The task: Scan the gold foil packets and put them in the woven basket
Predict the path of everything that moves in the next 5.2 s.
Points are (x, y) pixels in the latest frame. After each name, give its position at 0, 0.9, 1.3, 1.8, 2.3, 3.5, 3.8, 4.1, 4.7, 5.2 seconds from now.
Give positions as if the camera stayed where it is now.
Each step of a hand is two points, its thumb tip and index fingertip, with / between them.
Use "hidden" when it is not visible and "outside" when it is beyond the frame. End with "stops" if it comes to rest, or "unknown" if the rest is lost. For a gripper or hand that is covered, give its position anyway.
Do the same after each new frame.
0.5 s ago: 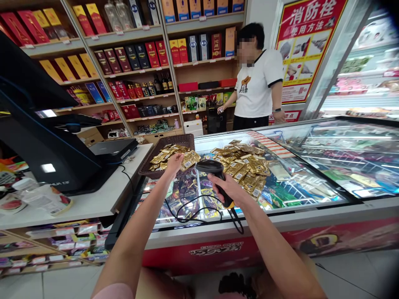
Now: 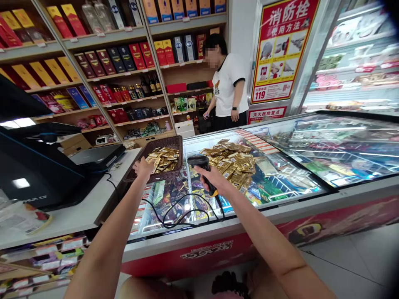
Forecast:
black and yellow barcode scanner: (201, 165) (243, 169) (223, 173) (210, 178) (217, 181) (235, 188) (225, 190) (222, 190) (208, 190) (224, 187)
gold foil packet: hidden (215, 162) (199, 166) (190, 167) (159, 162) hidden hidden hidden hidden hidden
gold foil packet: hidden hidden hidden hidden hidden (205, 167) (199, 169) (197, 169) (141, 169) (142, 168)
left hand: (155, 159)/(150, 158) (215, 167)/(211, 161) (200, 172)/(199, 165) (186, 172)/(185, 166) (166, 161)/(162, 157) (201, 168)/(201, 167) (195, 170)/(195, 170) (194, 172)/(194, 171) (149, 165)/(146, 164) (186, 165)/(186, 163)
right hand: (194, 167)/(202, 176) (235, 173)/(242, 180) (213, 178)/(224, 185) (202, 184)/(213, 190) (208, 186)/(217, 192) (227, 193)/(235, 200) (217, 197)/(225, 202) (214, 198)/(224, 204) (201, 197)/(210, 204) (216, 192)/(224, 198)

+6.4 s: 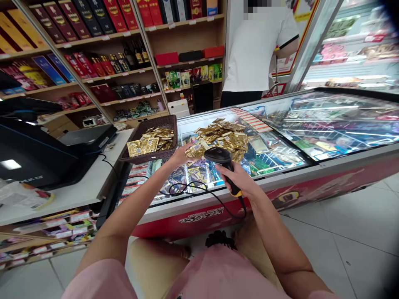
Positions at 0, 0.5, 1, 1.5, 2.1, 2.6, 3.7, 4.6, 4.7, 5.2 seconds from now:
black and yellow barcode scanner: (223, 160) (215, 161) (211, 162) (213, 163) (246, 163) (256, 163) (226, 160) (224, 160) (234, 160) (266, 162)
gold foil packet: (196, 151) (191, 154) (177, 143) (156, 141) hidden hidden hidden hidden hidden hidden
gold foil packet: hidden hidden hidden hidden (219, 142) (225, 134) (201, 149) hidden hidden hidden
left hand: (195, 161)/(195, 146) (191, 164)/(192, 149) (175, 154)/(172, 139) (164, 147)/(160, 137) (221, 145)/(221, 143) (228, 141)/(223, 139) (196, 153)/(194, 151) unknown
right hand: (214, 165)/(222, 173) (206, 167)/(216, 177) (203, 166)/(213, 174) (206, 168)/(215, 173) (238, 166)/(243, 173) (248, 165)/(252, 173) (218, 166)/(224, 172) (216, 166)/(223, 174) (226, 164)/(231, 172) (257, 165)/(259, 174)

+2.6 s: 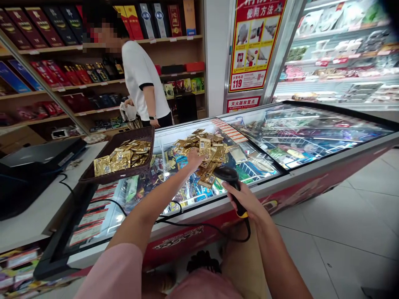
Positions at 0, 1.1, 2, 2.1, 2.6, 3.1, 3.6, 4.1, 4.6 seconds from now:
black and yellow barcode scanner: (231, 179) (199, 179) (197, 180) (207, 179) (238, 180) (228, 181) (198, 182) (191, 185) (193, 182)
gold foil packet: (204, 148) (176, 166) hidden hidden hidden hidden hidden hidden hidden
gold foil packet: hidden hidden hidden hidden (202, 157) (188, 159) (172, 168) (166, 167) hidden
left hand: (207, 155)/(202, 153) (171, 171)/(169, 168) unknown
right hand: (222, 183)/(229, 190) (188, 187)/(197, 193) (188, 187)/(197, 194) (199, 185)/(206, 191) (229, 184)/(234, 192) (218, 187)/(224, 194) (187, 192)/(198, 199) (181, 193)/(192, 201) (184, 188)/(193, 195)

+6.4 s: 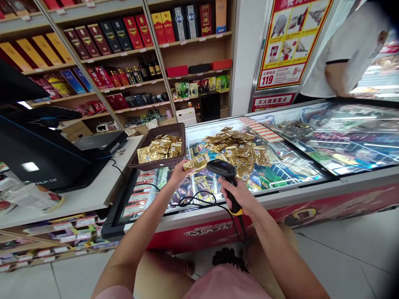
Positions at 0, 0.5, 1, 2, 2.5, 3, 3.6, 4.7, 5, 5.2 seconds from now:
black and yellow barcode scanner: (226, 173) (221, 171) (239, 171) (239, 163) (184, 150) (196, 149) (199, 150) (215, 137) (227, 131) (228, 130)
gold foil packet: (196, 164) (170, 145) hidden hidden hidden hidden hidden hidden hidden hidden
gold foil packet: hidden hidden hidden (207, 149) (166, 146) (172, 143) (174, 143) hidden hidden hidden
left hand: (196, 170)/(193, 165) (172, 149)/(167, 145) (186, 141)/(182, 138) (207, 151)/(207, 152) (167, 144)/(167, 146) (171, 141)/(170, 145) (175, 139)/(173, 144) (188, 128)/(189, 127) (220, 140)/(215, 139) (217, 141)/(214, 136)
right hand: (218, 179)/(224, 188) (214, 176)/(220, 185) (232, 175)/(236, 183) (232, 169)/(237, 177) (181, 161)/(187, 160) (194, 161)/(197, 158) (197, 161)/(199, 159) (210, 138)/(214, 145) (221, 129)/(224, 138) (221, 128)/(224, 137)

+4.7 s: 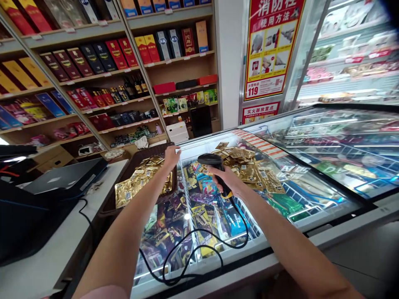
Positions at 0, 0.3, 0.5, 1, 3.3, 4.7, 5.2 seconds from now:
black and yellow barcode scanner: (214, 165) (228, 155) (228, 154) (220, 158) (232, 154) (216, 161) (216, 162)
gold foil packet: hidden (214, 160) (212, 158) (181, 157) hidden hidden hidden
left hand: (180, 151)/(181, 149) (218, 161)/(212, 160) (215, 162)/(211, 157) (180, 162)/(177, 159) unknown
right hand: (208, 168)/(214, 176) (221, 154)/(225, 163) (221, 153)/(225, 163) (214, 164)/(219, 173) (227, 151)/(229, 161) (211, 168)/(218, 176) (210, 169)/(216, 177)

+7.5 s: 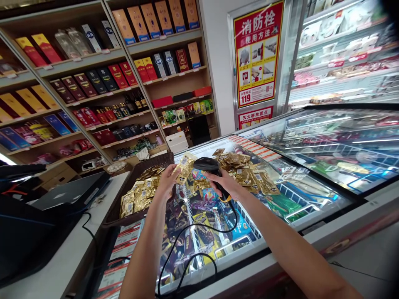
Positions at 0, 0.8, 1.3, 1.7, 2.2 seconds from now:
gold foil packet: (184, 169) (179, 171) (179, 172) (166, 174) hidden
left hand: (183, 168)/(181, 170) (178, 171)/(177, 172) (178, 172)/(178, 173) (168, 176)/(164, 171) (187, 174)/(187, 168)
right hand: (204, 175)/(211, 182) (201, 183)/(210, 190) (201, 183)/(210, 191) (202, 182)/(210, 190) (205, 176)/(212, 184)

